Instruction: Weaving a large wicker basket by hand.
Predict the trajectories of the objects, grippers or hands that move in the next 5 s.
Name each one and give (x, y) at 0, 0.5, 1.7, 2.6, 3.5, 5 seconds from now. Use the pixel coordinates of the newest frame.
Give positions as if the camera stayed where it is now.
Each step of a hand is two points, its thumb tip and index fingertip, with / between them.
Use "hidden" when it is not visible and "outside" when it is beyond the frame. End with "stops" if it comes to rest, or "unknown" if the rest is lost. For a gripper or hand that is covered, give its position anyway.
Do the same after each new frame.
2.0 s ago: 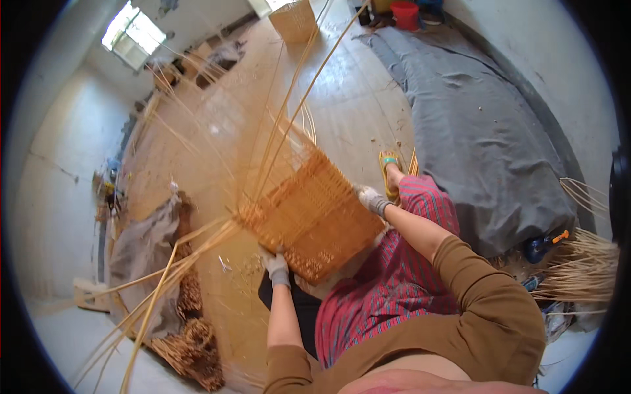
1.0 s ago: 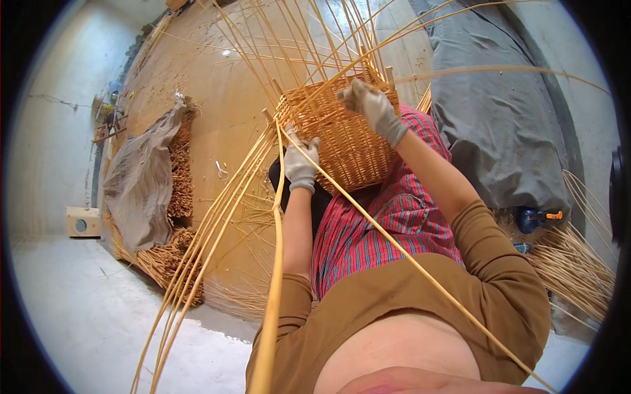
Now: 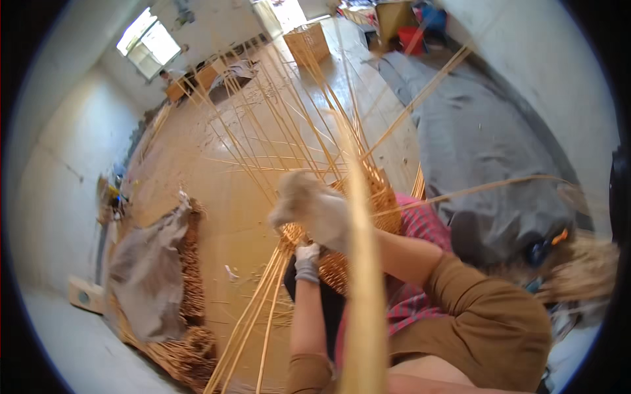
unfinished wicker basket: (340, 227) (339, 227) (336, 230) (340, 229) (345, 229) (343, 208)
left hand: (318, 234)/(310, 225) (322, 236)/(320, 235) (318, 233)/(313, 235) (327, 226)/(324, 235) (349, 210)/(348, 216) (386, 196)/(372, 166)
right hand: (273, 212)/(256, 215) (314, 349)/(293, 344) (367, 232)/(361, 233) (369, 195)/(364, 194) (394, 174)/(388, 167) (442, 147)/(422, 148)

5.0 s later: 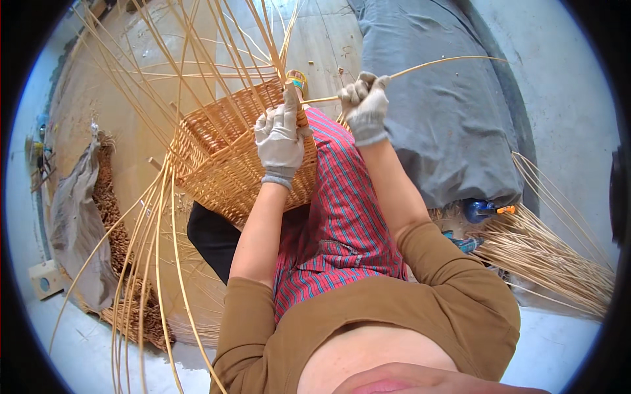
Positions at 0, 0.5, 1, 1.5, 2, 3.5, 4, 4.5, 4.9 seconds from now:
unfinished wicker basket: (242, 153) (244, 152) (237, 166) (214, 188) (218, 178) (231, 165) (246, 158) (240, 165) (243, 158)
left hand: (304, 128)/(287, 92) (232, 125)/(239, 124) (250, 171)/(241, 157) (185, 227)/(183, 224) (152, 216)/(143, 203) (191, 174)/(193, 169) (230, 142)/(237, 149) (230, 130)/(207, 130) (262, 120)/(259, 124)
right hand: (390, 79)/(362, 75) (282, 121)/(291, 103) (294, 87)/(301, 85) (198, 285)/(179, 271) (233, 205)/(243, 203) (275, 113)/(278, 102) (212, 94)/(199, 76) (271, 131)/(267, 132) (246, 72)/(241, 33)

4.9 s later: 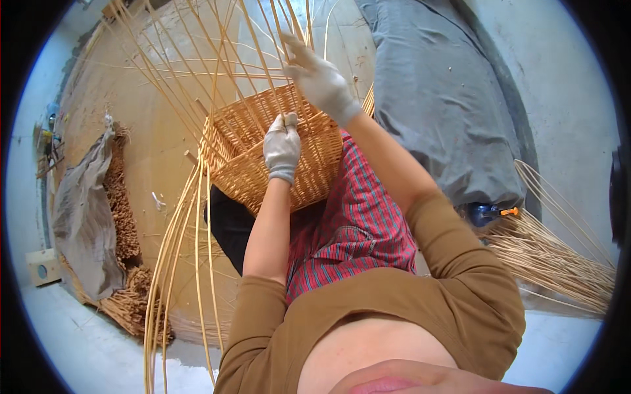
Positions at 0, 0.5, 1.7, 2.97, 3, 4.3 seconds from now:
left hand: (293, 115)/(288, 119) (308, 104)/(284, 100) (229, 188)/(212, 171) (246, 146)/(237, 153) (248, 144)/(237, 153) (316, 116)/(316, 116)
right hand: (287, 67)/(288, 32) (359, 104)/(350, 103) (161, 114)/(175, 104) (299, 115)/(293, 106) (310, 118)/(302, 112) (361, 87)/(367, 82)

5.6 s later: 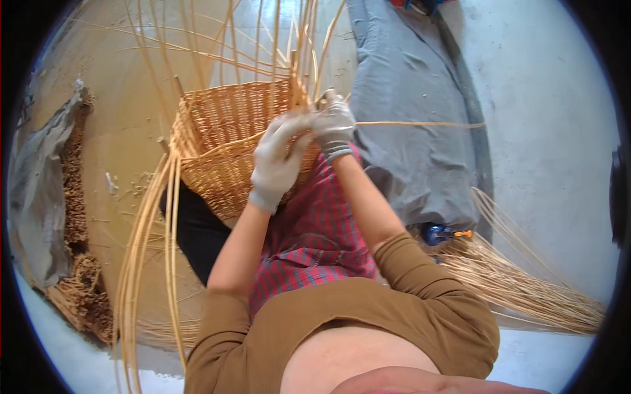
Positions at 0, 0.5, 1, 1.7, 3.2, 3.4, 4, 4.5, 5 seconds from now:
left hand: (306, 136)/(305, 114) (164, 196)/(149, 182) (190, 202)/(153, 173) (210, 147)/(178, 127) (241, 114)/(228, 116) (238, 107)/(224, 107) (286, 116)/(281, 118) (169, 173)/(171, 160) (174, 189)/(179, 181)
right hand: (313, 103)/(323, 98) (204, 262)/(196, 257) (216, 302)/(216, 274) (277, 120)/(276, 112) (306, 111)/(295, 115) (323, 115)/(318, 113) (335, 128)/(339, 113) (206, 235)/(188, 225) (250, 104)/(248, 97)

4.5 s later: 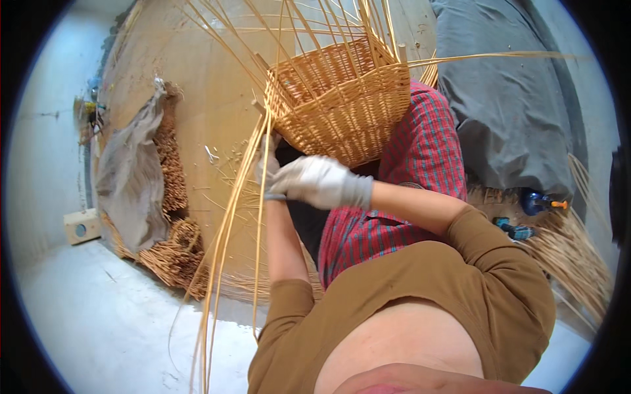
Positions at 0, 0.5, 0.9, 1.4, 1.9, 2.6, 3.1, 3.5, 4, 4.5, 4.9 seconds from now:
unfinished wicker basket: (340, 101) (337, 104) (343, 103) (336, 108) (340, 102) (339, 101) (345, 106) (337, 102) (327, 102) (326, 108) (334, 100)
left hand: (263, 139)/(263, 128) (267, 149)/(272, 143) (306, 93)/(308, 90) (310, 89)/(310, 105) (344, 69)/(343, 81) (358, 103)/(354, 83) (281, 156)/(261, 141) (259, 152)/(263, 139) (300, 110)/(276, 102) (288, 109)/(268, 105) (307, 100)/(294, 88)
right hand: (298, 188)/(281, 181) (326, 66)/(322, 60) (311, 56)/(296, 38) (363, 78)/(356, 72) (355, 31)/(341, 6) (414, 54)/(410, 37) (300, 243)/(298, 224) (362, 58)/(349, 71) (353, 88)/(351, 80) (336, 56)/(329, 42) (379, 73)/(377, 73)

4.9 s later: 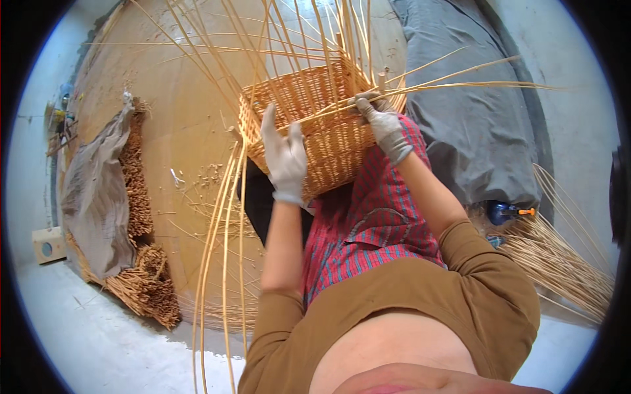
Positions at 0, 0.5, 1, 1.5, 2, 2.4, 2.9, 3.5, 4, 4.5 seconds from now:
left hand: (283, 128)/(270, 115) (310, 109)/(300, 113) (324, 99)/(320, 97) (340, 98)/(333, 101) (264, 157)/(242, 143) (261, 159)/(243, 145) (264, 161)/(244, 147) (278, 114)/(277, 120) (279, 105)/(269, 110) (321, 94)/(321, 108)
right hand: (355, 100)/(353, 99) (372, 91)/(366, 90) (390, 79)/(390, 70) (376, 111)/(375, 95) (233, 98)/(263, 76) (217, 73)/(220, 90) (285, 122)/(282, 131) (278, 66)/(267, 49) (354, 101)/(352, 99) (337, 57)/(329, 34)

